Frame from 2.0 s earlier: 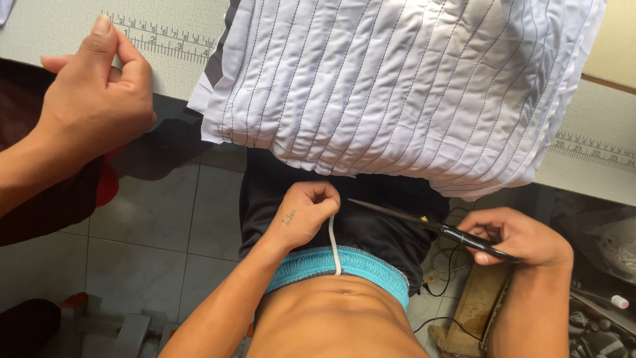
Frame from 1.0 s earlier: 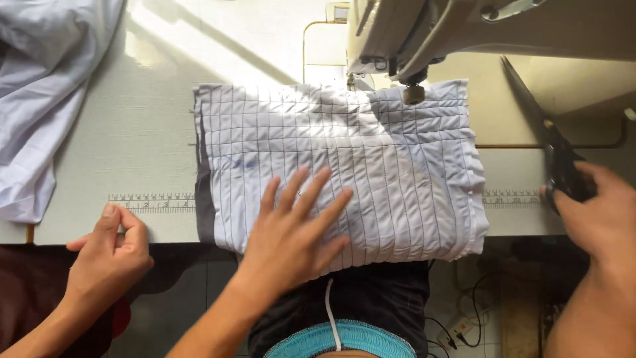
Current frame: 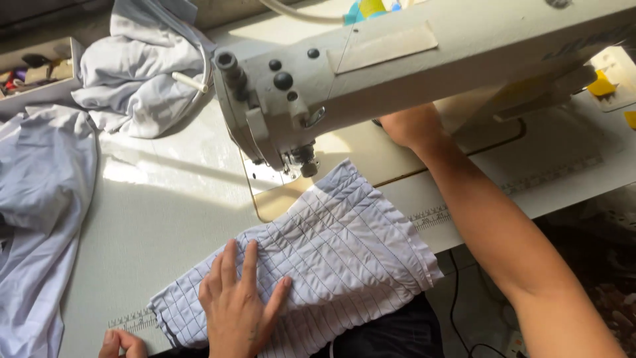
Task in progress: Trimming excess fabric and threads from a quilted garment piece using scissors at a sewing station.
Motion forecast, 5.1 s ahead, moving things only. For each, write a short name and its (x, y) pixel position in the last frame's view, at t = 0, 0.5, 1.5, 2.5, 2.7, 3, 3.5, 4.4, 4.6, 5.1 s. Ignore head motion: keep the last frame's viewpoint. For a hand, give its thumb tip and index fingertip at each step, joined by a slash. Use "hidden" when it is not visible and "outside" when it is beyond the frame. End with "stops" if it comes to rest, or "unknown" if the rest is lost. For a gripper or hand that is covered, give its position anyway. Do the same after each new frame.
black tailor's scissors: (378, 122) hidden hidden hidden hidden (301, 31) stops
white quilted fabric piece: (308, 268) (307, 258) (351, 242) (412, 292) (452, 314) (286, 274) (284, 259) (277, 258) (275, 258) (269, 257)
left hand: (287, 283)/(253, 244) (282, 265)/(249, 226) (319, 259)/(301, 216) (306, 356)/(320, 331) (110, 330)/(114, 327) (216, 234)/(200, 213) (266, 219)/(243, 188) (271, 236)/(237, 195) (271, 236)/(237, 195) (269, 273)/(223, 239)
right hand: (384, 115)/(387, 111) (372, 185)/(376, 160) (422, 255)/(437, 238) (361, 357)/(362, 329) (272, 309)/(281, 280) (324, 208)/(320, 176) (308, 188)/(305, 160) (314, 200)/(310, 170) (314, 201)/(311, 169) (307, 276)/(303, 225)

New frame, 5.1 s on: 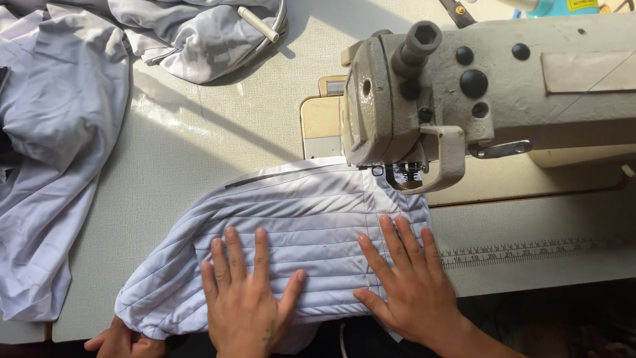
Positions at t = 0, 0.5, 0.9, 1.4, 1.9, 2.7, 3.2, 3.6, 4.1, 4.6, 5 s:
white quilted fabric piece: (298, 249) (298, 247) (298, 249) (292, 241) (295, 237) (290, 217) (291, 218) (293, 203) (297, 186) (288, 172) (288, 161)
left hand: (307, 276)/(264, 229) (303, 271)/(259, 222) (290, 271)/(257, 218) (287, 223)/(255, 173) (286, 195)/(254, 146) (314, 298)/(283, 245) (312, 288)/(282, 235) (306, 260)/(278, 206) (303, 219)/(278, 169) (303, 206)/(272, 157) (300, 188)/(270, 141)
right hand: (352, 292)/(361, 236) (350, 291)/(359, 234) (352, 290)/(361, 233) (357, 242)/(361, 190) (348, 216)/(364, 174) (364, 305)/(369, 245) (365, 294)/(369, 236) (365, 265)/(368, 209) (363, 229)/(367, 175) (360, 209)/(365, 164) (362, 191)/(366, 151)

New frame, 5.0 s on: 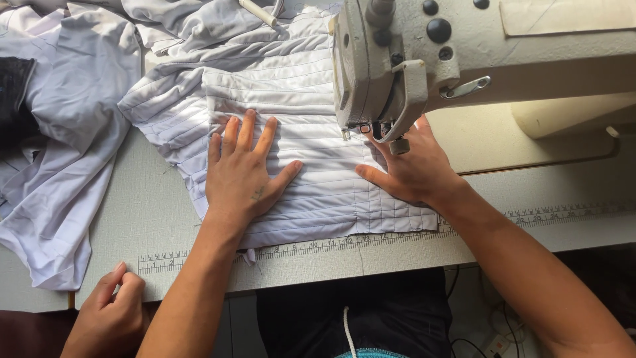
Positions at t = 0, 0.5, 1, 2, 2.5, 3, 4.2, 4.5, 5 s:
white quilted fabric piece: (288, 139) (285, 127) (283, 117) (278, 121) (275, 112) (275, 104) (263, 80) (262, 64) (257, 62)
left hand: (300, 162)/(272, 121) (308, 161)/(271, 113) (306, 154)/(270, 107) (313, 191)/(283, 143) (309, 181)/(276, 136) (308, 163)/(275, 118) (301, 129)/(270, 82) (299, 111)/(265, 67) (333, 75)/(333, 51)
right hand: (359, 166)/(362, 129) (359, 157)/(369, 127) (363, 149)/(383, 133) (357, 203)/(358, 155) (357, 199)/(365, 147) (361, 181)/(367, 137) (365, 139)/(376, 111) (371, 132)/(381, 106) (376, 117)/(383, 95)

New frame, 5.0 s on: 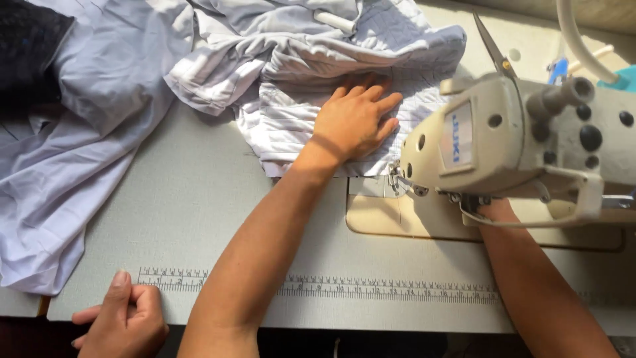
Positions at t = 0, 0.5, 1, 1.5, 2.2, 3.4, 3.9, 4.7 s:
black tailor's scissors: (502, 61) (502, 61) (502, 61) (546, 62) (517, 182) outside (383, 299) outside
white quilted fabric piece: (318, 89) (287, 90) (264, 169) (257, 170) (215, 151) (213, 148) (210, 148) (219, 151)
left hand: (394, 124)/(397, 100) (352, 114)/(335, 97) (316, 192)/(278, 178) (324, 154)/(321, 123) (286, 107)/(276, 83) (279, 107)/(266, 80) (278, 109)/(265, 82) (397, 191)/(381, 188)
right hand: (415, 169)/(422, 148) (414, 180)/(422, 162) (441, 202)/(449, 184) (503, 211)/(511, 195) (514, 172)/(522, 156) (390, 329)/(358, 341) (356, 268)/(342, 287) outside

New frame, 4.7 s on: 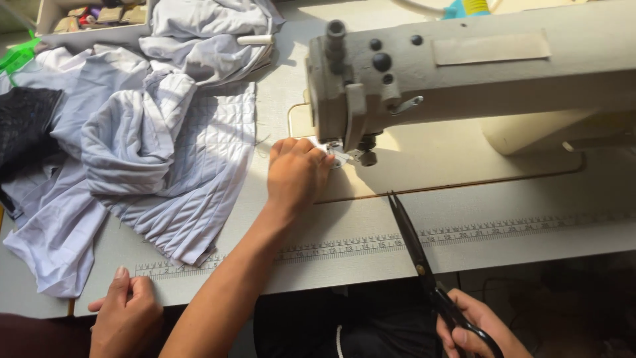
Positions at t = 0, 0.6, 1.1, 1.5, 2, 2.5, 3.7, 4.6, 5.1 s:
black tailor's scissors: (427, 278) (453, 247) (457, 242) (455, 241) (457, 240) (466, 220) (298, 265) (273, 230) (276, 228)
left hand: (334, 159)/(322, 161) (330, 162)/(324, 163) (341, 177)/(318, 179) (309, 146)/(306, 152) (313, 135)/(321, 122) (309, 118)/(306, 92) (258, 159)/(253, 166) (240, 150)/(243, 156) (237, 149)/(240, 154)
right hand: (454, 333)/(444, 325) (448, 291)/(453, 289) (453, 290)/(458, 291) (453, 290)/(460, 292) (454, 292)/(456, 290) (460, 269)/(477, 253) (349, 290)/(334, 303) (322, 248)/(299, 268) (324, 251)/(303, 270)

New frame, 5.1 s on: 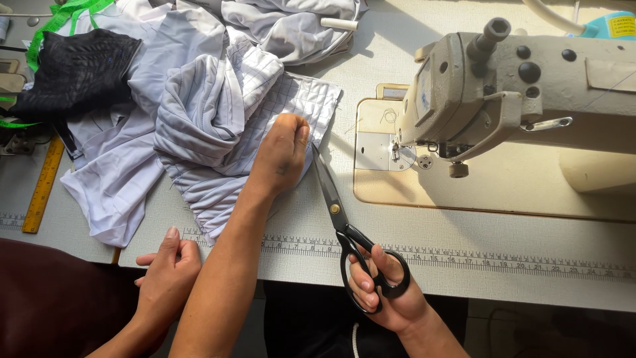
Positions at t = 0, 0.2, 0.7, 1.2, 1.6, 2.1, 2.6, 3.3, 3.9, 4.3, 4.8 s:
black tailor's scissors: (339, 217) (356, 224) (371, 226) (350, 198) (338, 197) (333, 184) (351, 185) (346, 214) (336, 211) (332, 208) (333, 207)
left hand: (304, 129)/(304, 135) (300, 126)/(301, 131) (327, 123)/(319, 126) (315, 113)/(315, 123) (311, 110)/(310, 123) (308, 106)/(305, 120) (298, 102)/(286, 129) (305, 138)/(303, 147) (296, 130)/(294, 141) (298, 133)/(295, 143) (300, 140)/(300, 149)
right hand: (376, 249)/(351, 263) (394, 258)/(364, 272) (407, 261)/(379, 275) (383, 230)/(358, 241) (374, 228)/(348, 238) (365, 212)/(344, 224) (387, 218)/(357, 227) (383, 248)/(351, 248) (367, 243)/(348, 253) (359, 244)/(354, 252) (360, 240)/(353, 251)

